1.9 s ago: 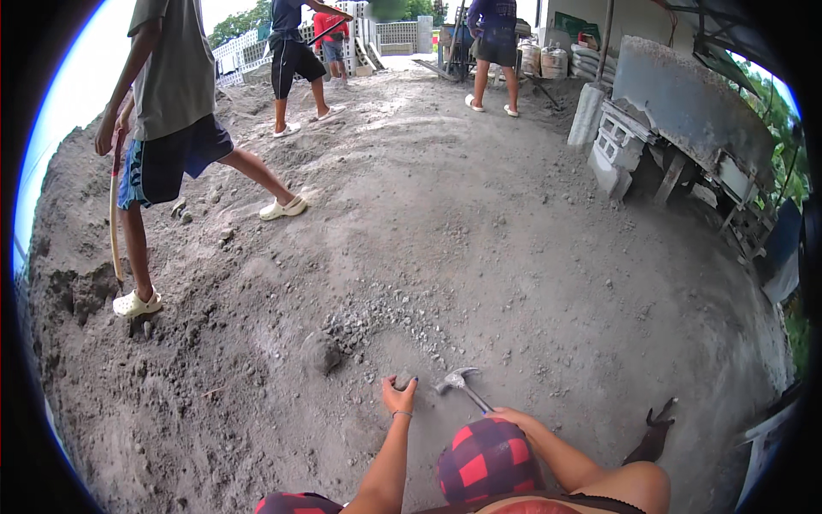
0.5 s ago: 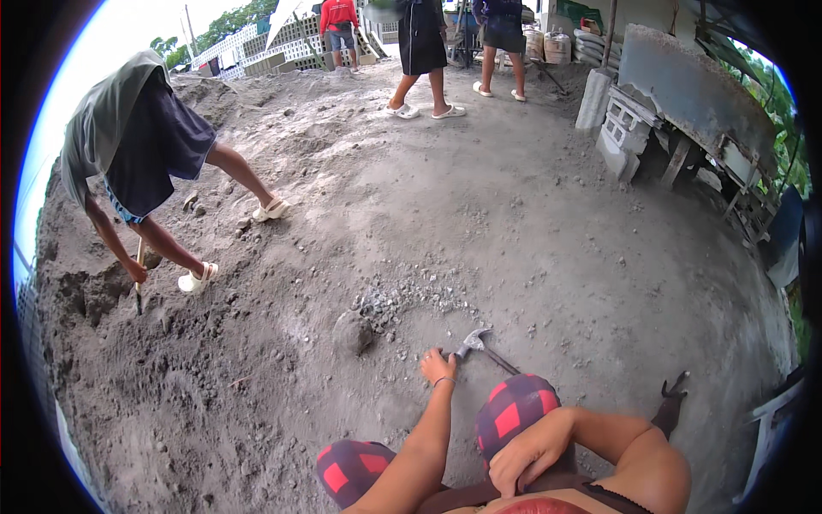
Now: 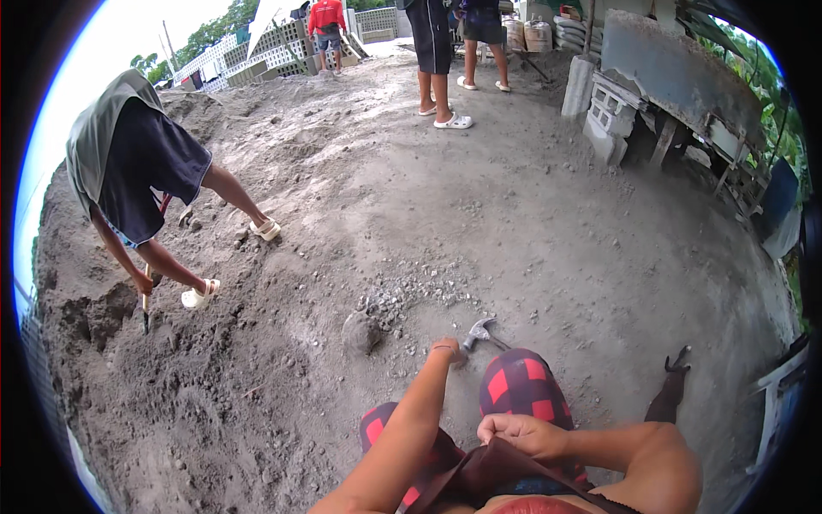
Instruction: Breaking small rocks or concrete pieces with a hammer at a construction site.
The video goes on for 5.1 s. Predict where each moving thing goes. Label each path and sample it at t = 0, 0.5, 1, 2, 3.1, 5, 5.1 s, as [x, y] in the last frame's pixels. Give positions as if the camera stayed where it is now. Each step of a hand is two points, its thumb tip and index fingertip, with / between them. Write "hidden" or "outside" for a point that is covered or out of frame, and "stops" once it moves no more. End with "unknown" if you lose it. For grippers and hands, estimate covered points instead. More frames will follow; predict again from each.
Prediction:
left hand: [461, 353]/[451, 344] [473, 326]/[466, 317] [475, 303]/[465, 296] [457, 310]/[451, 305] [459, 317]/[454, 315] [480, 332]/[471, 335] [480, 329]/[472, 333]
right hand: [492, 446]/[484, 445] outside/[476, 501] outside [466, 90]/[462, 71] [347, 75]/[330, 36] [480, 104]/[461, 80] [482, 62]/[467, 44]

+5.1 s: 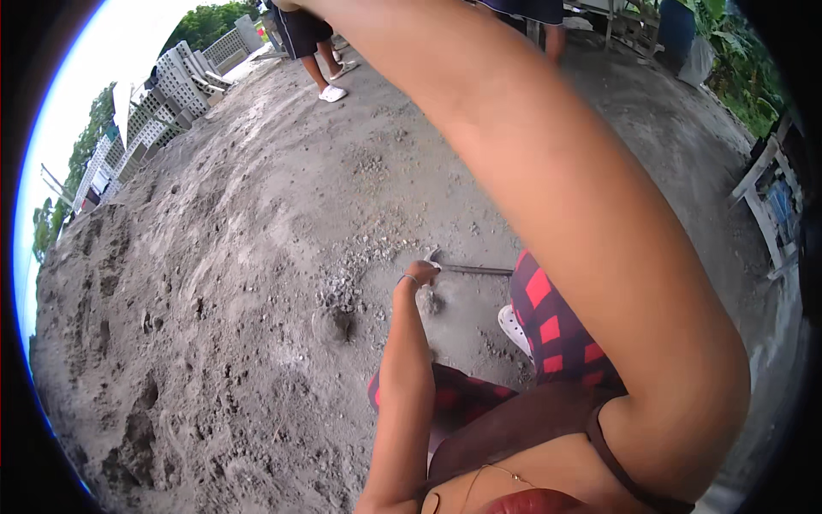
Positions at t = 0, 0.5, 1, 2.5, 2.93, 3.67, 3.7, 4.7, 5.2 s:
claw hammer with dark handle: [462, 269] [462, 269] [442, 286] [418, 288] [403, 244] [412, 292] [408, 288] [402, 280] [389, 239]
small gray concrete chunk: [434, 302] [434, 302] [410, 304] [384, 307] [384, 300] stops
left hand: [423, 282]/[418, 290] [398, 304]/[391, 305] [426, 319]/[399, 321] [402, 309]/[385, 317] stops
right hand: [295, 66]/[279, 57] [427, 260]/[420, 262] [480, 294]/[478, 282] [447, 299]/[456, 302] [433, 272]/[437, 269] [444, 301]/[447, 295] [441, 299]/[445, 293] [435, 294]/[439, 287] [422, 277]/[427, 272]

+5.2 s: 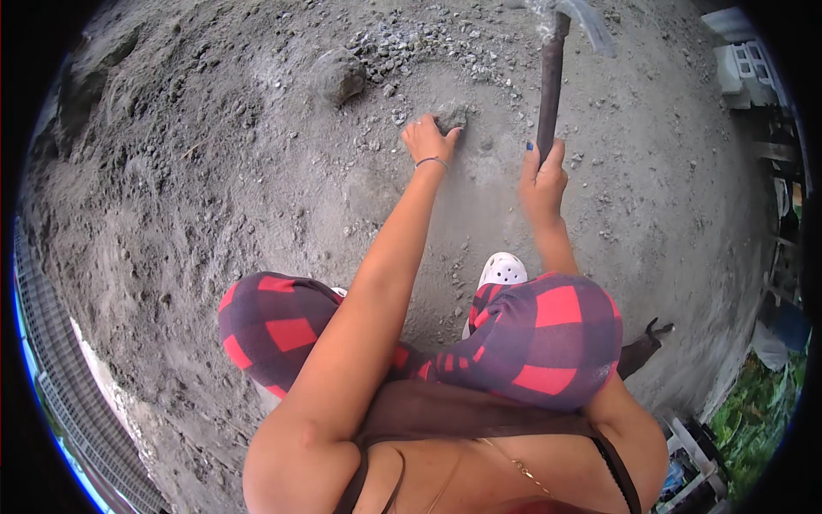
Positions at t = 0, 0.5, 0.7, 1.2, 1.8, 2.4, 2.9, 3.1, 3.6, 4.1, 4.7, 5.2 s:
claw hammer with dark handle: [551, 77] [562, 75] [491, 126] [494, 131] [538, 62] [475, 107] [489, 131] [505, 85] [482, 117] [504, 140] [502, 137] [506, 168]
right hand: [522, 150]/[532, 150] [533, 144]/[540, 144] [504, 174]/[514, 175] [501, 177]/[510, 167] [542, 127]/[534, 129] [491, 151]/[496, 152] [499, 166]/[508, 169] [513, 146]/[520, 149] [492, 159]/[501, 163] [505, 171]/[511, 177] [505, 177]/[512, 182] [515, 208]/[522, 212]

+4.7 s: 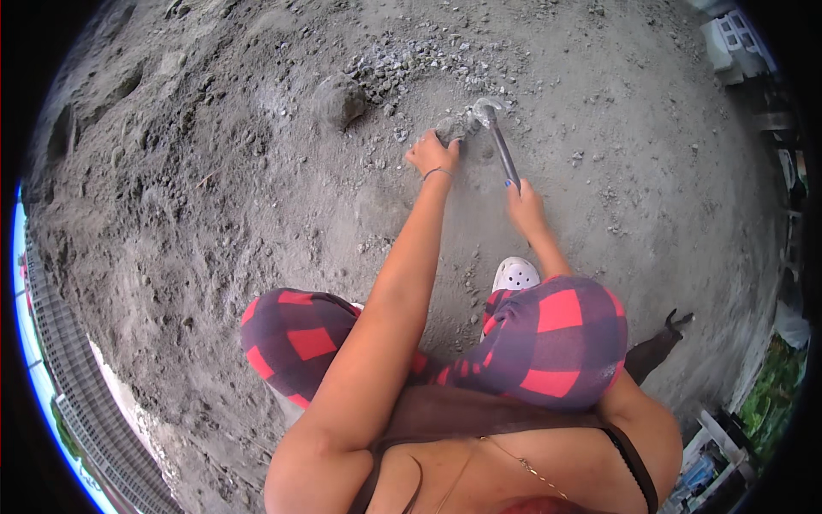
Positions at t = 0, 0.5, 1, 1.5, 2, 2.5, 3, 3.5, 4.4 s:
claw hammer with dark handle: [501, 144] [509, 174] [520, 208] [505, 105] [472, 140] [509, 115] [575, 67] [527, 80] [562, 90]
right hand: [508, 182]/[516, 186] [521, 212]/[529, 215] [523, 240]/[523, 251] [510, 133]/[511, 150] [486, 176]/[495, 179] [509, 172]/[520, 171] [533, 136]/[541, 138] [518, 143]/[525, 144] [516, 143]/[524, 141]

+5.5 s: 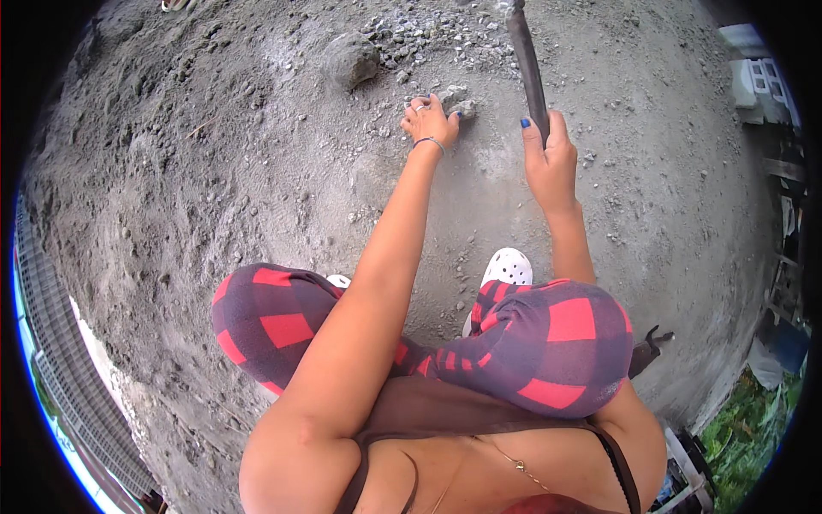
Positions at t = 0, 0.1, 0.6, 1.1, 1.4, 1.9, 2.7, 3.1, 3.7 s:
claw hammer with dark handle: [528, 62] [562, 40] [505, 71] [503, 118] [530, 65] [504, 81] [471, 31] [454, 49] [465, 66]
right hand: [524, 124]/[534, 124] [535, 112]/[547, 113] [520, 131]/[529, 126] [512, 164]/[521, 161] [525, 127]/[533, 124] [514, 137]/[524, 132] [489, 87]/[496, 55] [484, 100]/[480, 68] [502, 119]/[497, 85]

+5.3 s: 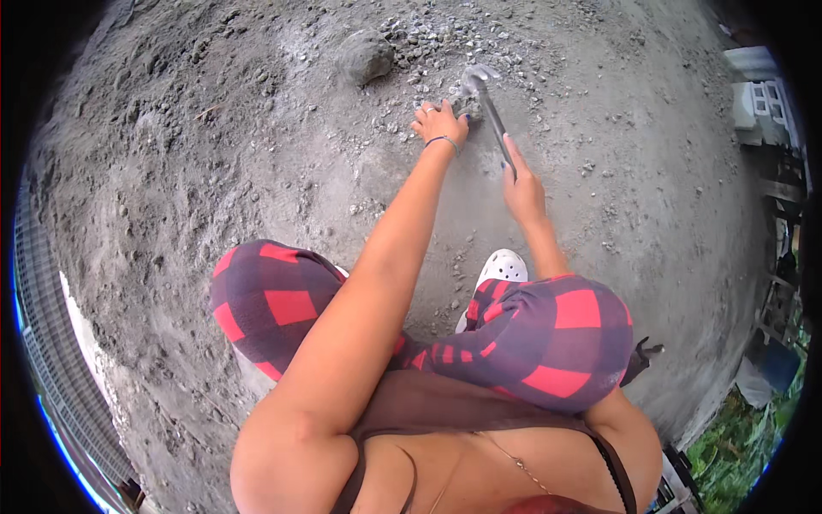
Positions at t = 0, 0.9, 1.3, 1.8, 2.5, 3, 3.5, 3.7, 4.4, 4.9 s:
claw hammer with dark handle: [492, 116] [507, 101] [481, 121] [535, 72] [493, 93] [476, 73] [487, 76] [500, 97] [485, 101] [451, 112]
left hand: [463, 116]/[445, 104] [461, 118]/[438, 96] [466, 126]/[437, 99] [465, 127]/[430, 98] [461, 130]/[429, 106] [460, 134]/[417, 105] unknown
right hand: [512, 161]/[515, 132] [521, 157]/[524, 128] [505, 167]/[506, 138] [534, 143]/[545, 105] [504, 155]/[510, 123] [494, 140]/[496, 106] [508, 137]/[508, 104] [511, 153]/[513, 122] [501, 143]/[502, 115] [478, 159]/[474, 132]

